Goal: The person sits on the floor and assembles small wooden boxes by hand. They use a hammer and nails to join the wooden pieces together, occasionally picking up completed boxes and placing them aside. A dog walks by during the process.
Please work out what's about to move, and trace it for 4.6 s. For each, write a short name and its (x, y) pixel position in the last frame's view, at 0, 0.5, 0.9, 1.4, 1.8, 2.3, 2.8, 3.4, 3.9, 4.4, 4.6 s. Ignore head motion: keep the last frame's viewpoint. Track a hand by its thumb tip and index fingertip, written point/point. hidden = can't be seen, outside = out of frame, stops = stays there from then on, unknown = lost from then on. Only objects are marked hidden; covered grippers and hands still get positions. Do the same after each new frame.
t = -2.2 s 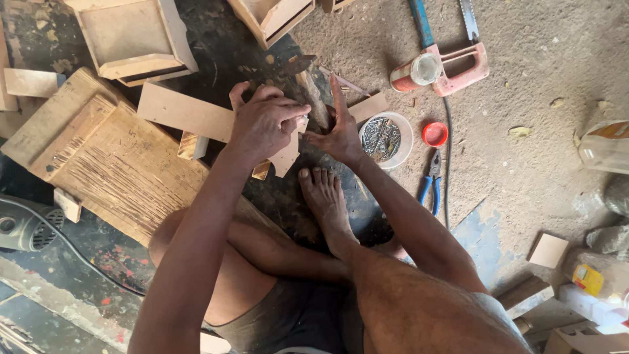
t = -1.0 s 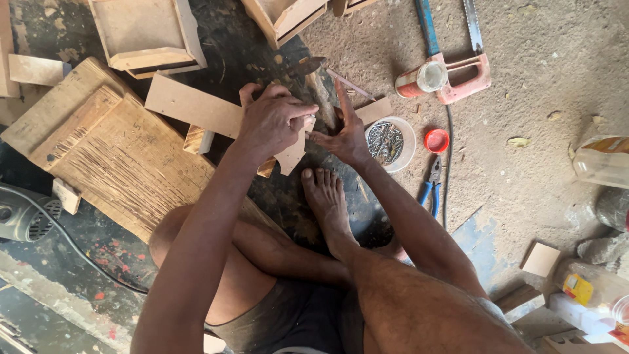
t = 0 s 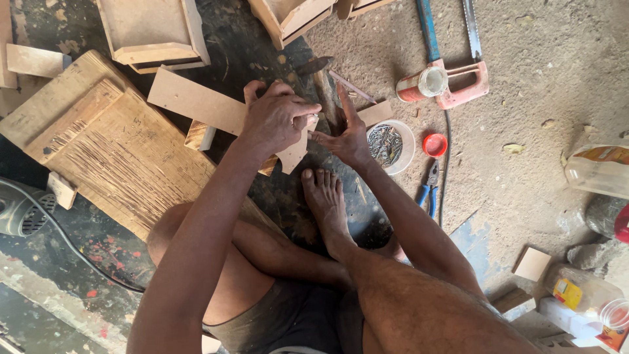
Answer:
wooden-handled hammer: (325, 95) (323, 96) (325, 94) (333, 98) (361, 132) (354, 139) (362, 144) (361, 145) (356, 142) (349, 143) (357, 143)
truck-shaped wooden box: (231, 114) (232, 114) (232, 113) (233, 114) (238, 114) (242, 113) stops
right hand: (307, 136)/(340, 81) (308, 135)/(339, 79) (307, 135)/(340, 78) (313, 134)/(349, 84) (360, 156)/(375, 125) (362, 166)/(368, 132) (365, 166)/(376, 134) (363, 168)/(375, 136) (363, 168)/(370, 135) stops

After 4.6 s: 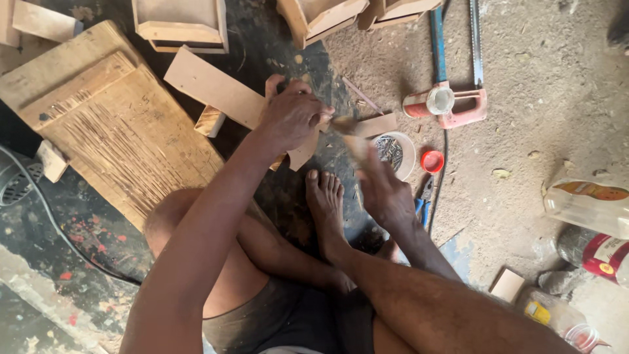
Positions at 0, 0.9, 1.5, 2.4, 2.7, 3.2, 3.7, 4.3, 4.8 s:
wooden-handled hammer: (359, 149) (348, 147) (356, 145) (331, 160) (330, 160) (319, 179) (306, 182) (312, 182) (326, 189)
left hand: (318, 115)/(327, 119) (318, 116)/(325, 118) (312, 117)/(321, 119) (307, 140)/(318, 113) (307, 141)/(317, 114) (309, 134)/(315, 100) (358, 170)/(356, 165) (369, 177)/(376, 166) (306, 161)/(307, 129)
right hand: (360, 176)/(370, 144) (353, 177)/(359, 165) (357, 171)/(372, 137) (334, 176)/(337, 157) (332, 175)/(337, 157) (321, 196)/(321, 182) (307, 221)/(301, 207) (317, 227)/(310, 225) (319, 212)/(318, 202)

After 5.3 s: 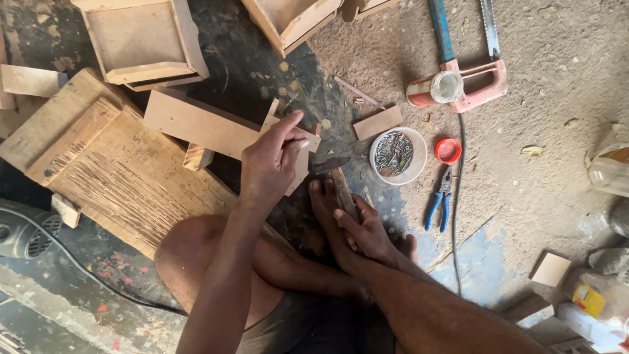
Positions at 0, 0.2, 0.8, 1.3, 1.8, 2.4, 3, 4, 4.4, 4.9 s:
wooden-handled hammer: (342, 191) (343, 193) (346, 193) (345, 194) (344, 194) (343, 193) (345, 193) (374, 174) (366, 173) (375, 172)
left hand: (301, 138)/(298, 110) (302, 138)/(296, 111) (308, 143)/(316, 132) (316, 141)/(318, 133) (313, 143)/(315, 134) (311, 142)/(316, 133) (313, 141)/(317, 132) (322, 144)/(316, 133) (324, 146)/(320, 130) (327, 142)/(321, 131)
right hand: (337, 214)/(337, 202) (339, 215)/(339, 200) (341, 216)/(341, 198) (339, 218)/(339, 200) (339, 218)/(339, 201) (337, 217)/(335, 204) (339, 217)/(338, 203) (369, 200)/(385, 172) (367, 197)/(383, 163) (370, 194)/(385, 162)

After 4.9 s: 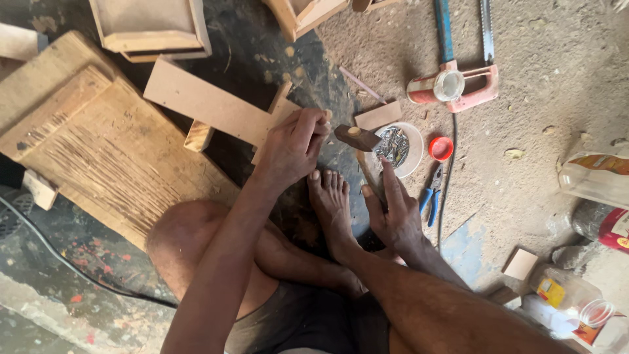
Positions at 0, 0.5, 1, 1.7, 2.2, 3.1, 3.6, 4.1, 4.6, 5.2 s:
wooden-handled hammer: (370, 165) (370, 161) (371, 161) (376, 159) (378, 153) (371, 151) (370, 153) (358, 152) (362, 154) (363, 155)
truck-shaped wooden box: (239, 117) (240, 117) (242, 115) (243, 116) (249, 112) (251, 111) (243, 112) (234, 111) (229, 113) (235, 114)
left hand: (325, 132)/(321, 120) (325, 131)/(321, 119) (328, 131)/(322, 119) (322, 130)/(322, 96) (320, 127)/(325, 92) (328, 124)/(327, 93) (319, 129)/(320, 94) (310, 133)/(313, 95) (320, 132)/(314, 99) (324, 127)/(316, 99)
right hand: (363, 188)/(381, 156) (365, 187)/(382, 156) (369, 186)/(383, 154) (374, 185)/(391, 153) (380, 182)/(392, 147) (380, 176)/(385, 145) (370, 178)/(385, 143) (362, 178)/(375, 143) (363, 181)/(378, 148) (361, 175)/(374, 143)

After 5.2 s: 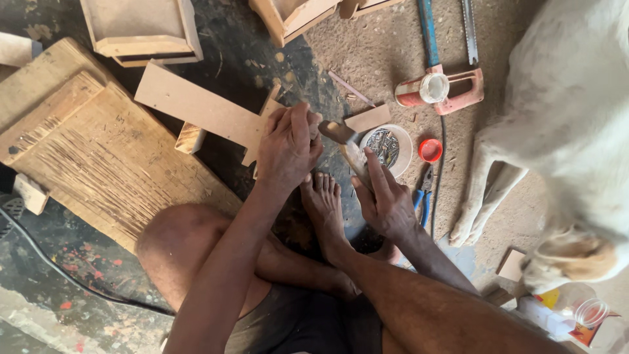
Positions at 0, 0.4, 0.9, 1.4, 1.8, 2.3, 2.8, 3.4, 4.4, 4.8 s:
wooden-handled hammer: (355, 158) (342, 154) (343, 153) (345, 172) (356, 166) stops
truck-shaped wooden box: (228, 119) (228, 118) (227, 117) (222, 118) (216, 116) (274, 146) (271, 101) (271, 102) (269, 98) (269, 104)
left hand: (316, 131)/(307, 104) (313, 135)/(305, 103) (315, 135)/(307, 103) (301, 147)/(277, 90) (285, 156)/(244, 95) (293, 201)/(223, 153) (288, 186)/(242, 140) (285, 166)/(248, 138) (279, 167)/(241, 138) (279, 169)/(236, 136)
right hand: (353, 179)/(366, 147) (351, 183)/(360, 149) (349, 180)/(356, 152) (342, 192)/(351, 173) (329, 194)/(345, 160) (311, 197)/(318, 142) (305, 168)/(323, 98) (301, 168)/(318, 100) (294, 165)/(312, 97) (346, 151)/(366, 127)

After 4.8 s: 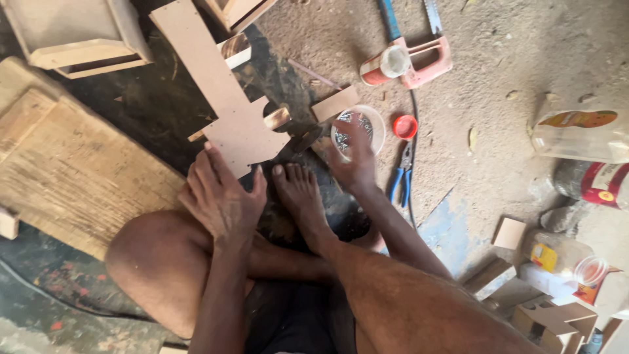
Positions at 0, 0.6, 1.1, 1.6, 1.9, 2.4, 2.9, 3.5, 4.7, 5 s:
wooden-handled hammer: (324, 154) (324, 154) (324, 154) (324, 154) (324, 155) (323, 156) (329, 157) (334, 165) stops
truck-shaped wooden box: (226, 101) (225, 97) (223, 96) (223, 96) (223, 96) (223, 96) (230, 108) (233, 111) (238, 113) (238, 113)
left hand: (257, 168)/(207, 140) (245, 174)/(209, 146) (248, 177)/(213, 152) (303, 192)/(303, 177) (269, 190)/(266, 174) (238, 173)/(231, 165) (244, 177)/(250, 167) (246, 173)/(249, 168) (245, 171)/(241, 163) (245, 170)/(241, 164)
right hand: (326, 142)/(341, 115) (339, 143)/(350, 106) (345, 141)/(364, 105) (306, 191)/(317, 135) (302, 203)/(304, 151) (325, 171)/(328, 141) (345, 174)/(341, 148) (337, 185)/(340, 178) stops

